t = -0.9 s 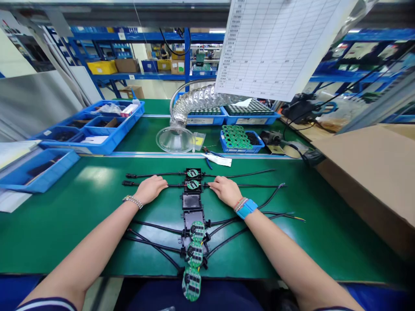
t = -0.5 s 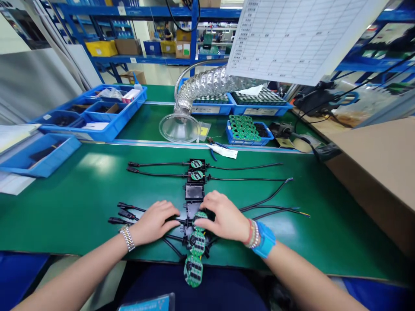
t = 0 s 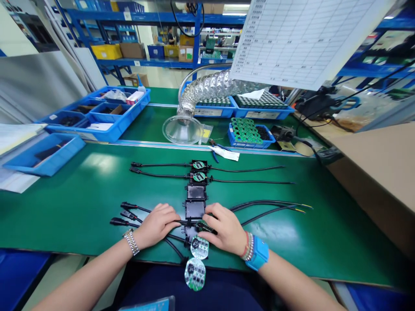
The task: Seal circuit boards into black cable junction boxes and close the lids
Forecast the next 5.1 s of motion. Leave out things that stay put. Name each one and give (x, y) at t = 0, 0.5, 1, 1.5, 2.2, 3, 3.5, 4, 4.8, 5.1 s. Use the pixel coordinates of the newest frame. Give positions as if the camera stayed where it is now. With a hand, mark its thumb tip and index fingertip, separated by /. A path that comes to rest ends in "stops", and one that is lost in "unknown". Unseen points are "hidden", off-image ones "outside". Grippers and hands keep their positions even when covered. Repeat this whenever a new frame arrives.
round green circuit board with black cables: (203, 227) (198, 192) stops
round green circuit board with black cables: (200, 247) (200, 247) (200, 247) (198, 248) (196, 207) stops
round green circuit board with black cables: (195, 274) (195, 274) (195, 274) (195, 274) (195, 274) (199, 269) (204, 231) (197, 233) stops
left hand: (179, 223)/(180, 222) (171, 190)/(170, 190) (173, 220)/(176, 214) (180, 238)/(183, 240) (169, 207)/(170, 206) (174, 247)/(174, 249) (170, 227)/(169, 227) (169, 209)/(170, 203) (169, 207)/(169, 206) (166, 203)/(170, 193)
right hand: (201, 237)/(203, 222) (219, 191)/(223, 197) (215, 217)/(210, 211) (194, 255)/(199, 247) (221, 207)/(220, 210) (226, 248)/(222, 248) (234, 232)/(233, 235) (224, 215)/(221, 209) (222, 208)/(222, 209) (234, 191)/(231, 187)

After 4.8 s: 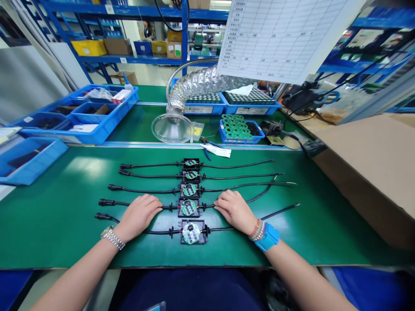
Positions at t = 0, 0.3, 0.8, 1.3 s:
white sealant tube: (219, 151) (219, 151) (208, 148) (158, 173)
left hand: (161, 209)/(162, 208) (158, 205)/(161, 195) (178, 190)/(184, 187) (164, 178)/(165, 167)
right hand: (216, 206)/(215, 207) (226, 188)/(224, 184) (212, 152)/(209, 148) (165, 180)/(159, 169)

